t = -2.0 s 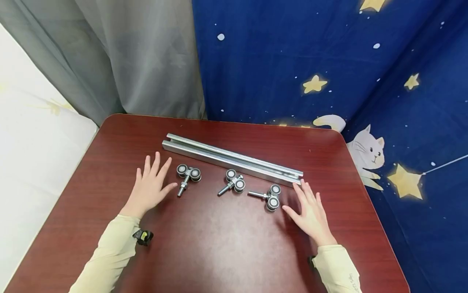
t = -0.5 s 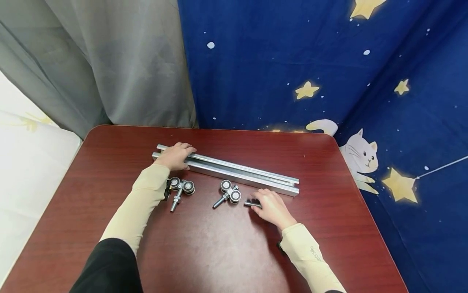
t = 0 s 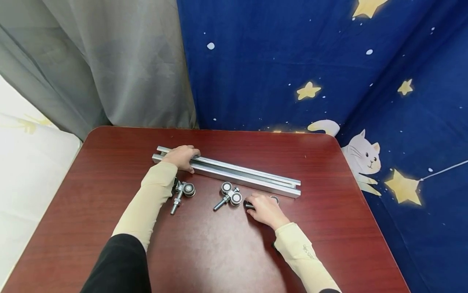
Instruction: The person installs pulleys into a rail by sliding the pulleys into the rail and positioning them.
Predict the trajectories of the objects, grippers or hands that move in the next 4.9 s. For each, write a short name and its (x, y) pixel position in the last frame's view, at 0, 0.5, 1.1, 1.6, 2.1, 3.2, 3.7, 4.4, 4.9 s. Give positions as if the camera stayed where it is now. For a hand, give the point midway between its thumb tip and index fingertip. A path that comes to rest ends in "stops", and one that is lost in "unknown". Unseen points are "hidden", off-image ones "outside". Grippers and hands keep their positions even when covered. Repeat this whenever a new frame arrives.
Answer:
metal four-wheel pulley with bolt: (268, 203) (269, 201) (260, 202) (279, 212) (287, 212) (290, 215) (296, 216) (319, 214) (324, 204)
right hand: (243, 207) (245, 208) (249, 206) (268, 203) (285, 206) (290, 208) (297, 211) (322, 210) (329, 200)

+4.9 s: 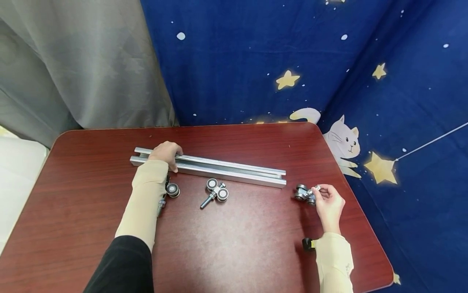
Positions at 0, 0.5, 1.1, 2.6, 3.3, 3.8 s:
metal four-wheel pulley with bolt: (306, 194) (301, 187) (295, 181) (275, 174) (260, 172) (252, 172)
right hand: (313, 188) (307, 181) (300, 175) (279, 169) (260, 168) (253, 168)

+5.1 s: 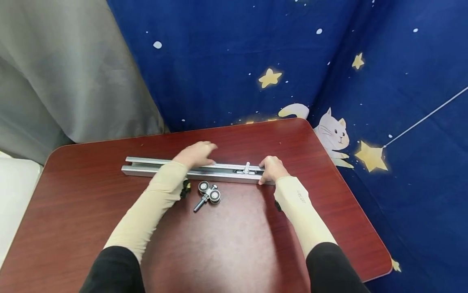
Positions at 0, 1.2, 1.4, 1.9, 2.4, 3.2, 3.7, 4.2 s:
metal four-wheel pulley with bolt: (246, 171) (250, 171) (246, 171) (228, 171) (216, 169) (204, 168) (194, 167) (190, 166)
left hand: (211, 156) (250, 164) (244, 164) (224, 165) (212, 163) (198, 163) (188, 162) (183, 163)

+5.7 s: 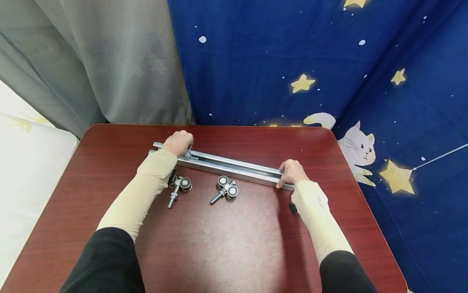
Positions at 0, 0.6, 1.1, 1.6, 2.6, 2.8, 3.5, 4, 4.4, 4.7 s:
metal four-wheel pulley with bolt: (188, 153) (177, 151) (169, 149) (164, 148) stops
left hand: (181, 149) (170, 146) (161, 145) (155, 144) (157, 153) stops
right hand: (275, 179) (275, 179) (275, 179) (275, 179) (275, 179) (274, 179) (231, 178) (206, 199) (206, 203) (212, 202)

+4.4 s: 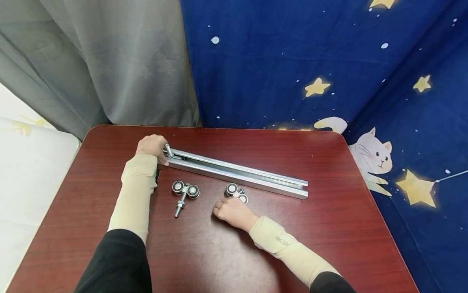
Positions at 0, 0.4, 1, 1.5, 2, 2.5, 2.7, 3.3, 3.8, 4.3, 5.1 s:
metal four-wheel pulley with bolt: (235, 195) (236, 195) (236, 197) (235, 197) (236, 197) (245, 199) (256, 202) (294, 204) (319, 207) (325, 198) (313, 190)
right hand: (215, 212) (222, 212) (235, 190) (232, 192) (235, 193) (247, 194) (259, 196) (300, 199) (327, 200) (332, 193) (317, 184)

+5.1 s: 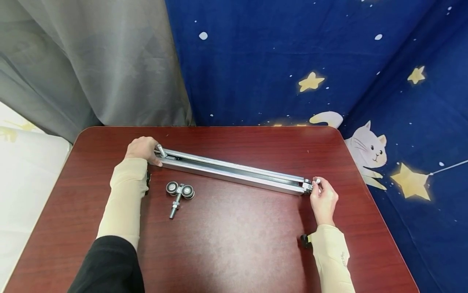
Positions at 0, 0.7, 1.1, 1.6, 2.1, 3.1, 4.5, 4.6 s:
metal four-wheel pulley with bolt: (309, 186) (309, 188) (306, 186) (296, 183) (281, 180) (285, 179) stops
right hand: (312, 181) (312, 183) (308, 180) (298, 178) (282, 175) (288, 185) stops

